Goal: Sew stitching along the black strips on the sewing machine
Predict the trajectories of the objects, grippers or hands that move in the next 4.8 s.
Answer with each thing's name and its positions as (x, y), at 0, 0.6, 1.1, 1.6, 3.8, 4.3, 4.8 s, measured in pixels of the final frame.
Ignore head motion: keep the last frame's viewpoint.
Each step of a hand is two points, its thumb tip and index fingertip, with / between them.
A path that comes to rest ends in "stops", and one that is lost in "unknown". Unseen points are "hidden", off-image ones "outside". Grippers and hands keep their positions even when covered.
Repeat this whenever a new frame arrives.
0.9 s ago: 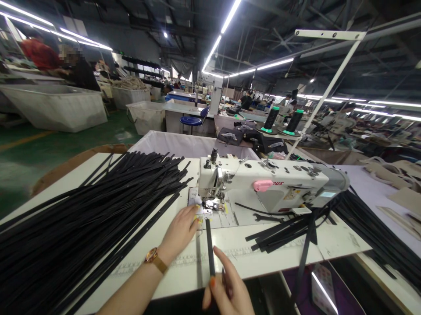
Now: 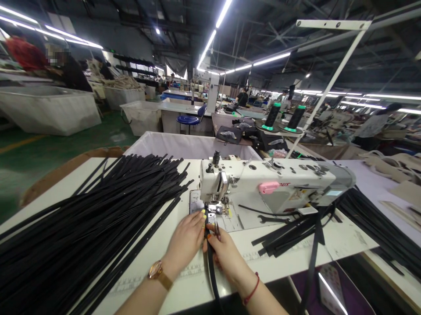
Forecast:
long black strip: (212, 270) (214, 269) (214, 267) (217, 264) (213, 241) (208, 219) (205, 210)
small metal thread snips: (217, 231) (219, 233) (220, 233) (224, 236) hidden (190, 232) (188, 231)
left hand: (201, 227)/(208, 218) (202, 228)/(209, 219) (202, 228)/(209, 219) (203, 228)/(209, 218) (173, 226)/(176, 230) (171, 236)/(175, 231) (172, 236)/(174, 232)

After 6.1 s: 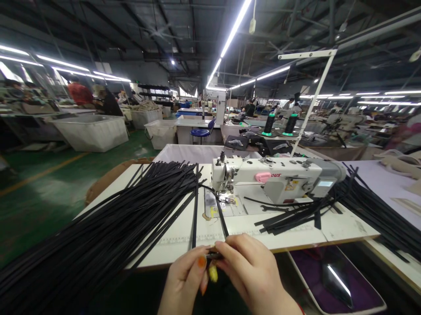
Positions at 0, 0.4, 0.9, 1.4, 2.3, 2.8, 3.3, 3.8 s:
small metal thread snips: (214, 254) (217, 255) (218, 254) (244, 247) (235, 248) (237, 248) (240, 250) (254, 238)
left hand: (205, 252)/(216, 253) (214, 256)/(217, 254) (214, 261)/(221, 251) (217, 258)/(231, 247) (233, 253)/(236, 250) (235, 253)/(237, 246) (238, 245)/(233, 253) (238, 251)/(239, 245)
right hand: (220, 258)/(217, 244) (221, 263)/(219, 251) (222, 261)/(222, 255) (247, 250)/(243, 249) (240, 257)/(239, 248) (243, 255)/(239, 246) (241, 254)/(239, 246) (255, 244)/(252, 238)

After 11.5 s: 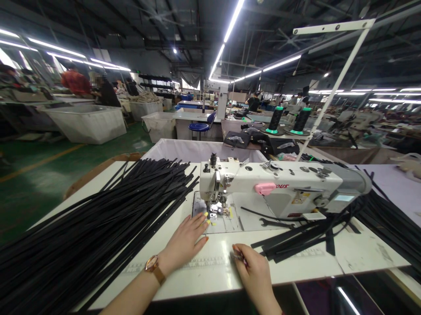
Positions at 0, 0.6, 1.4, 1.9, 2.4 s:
left hand: (206, 237)/(211, 223) (203, 228)/(209, 217) (209, 199)/(212, 197) unknown

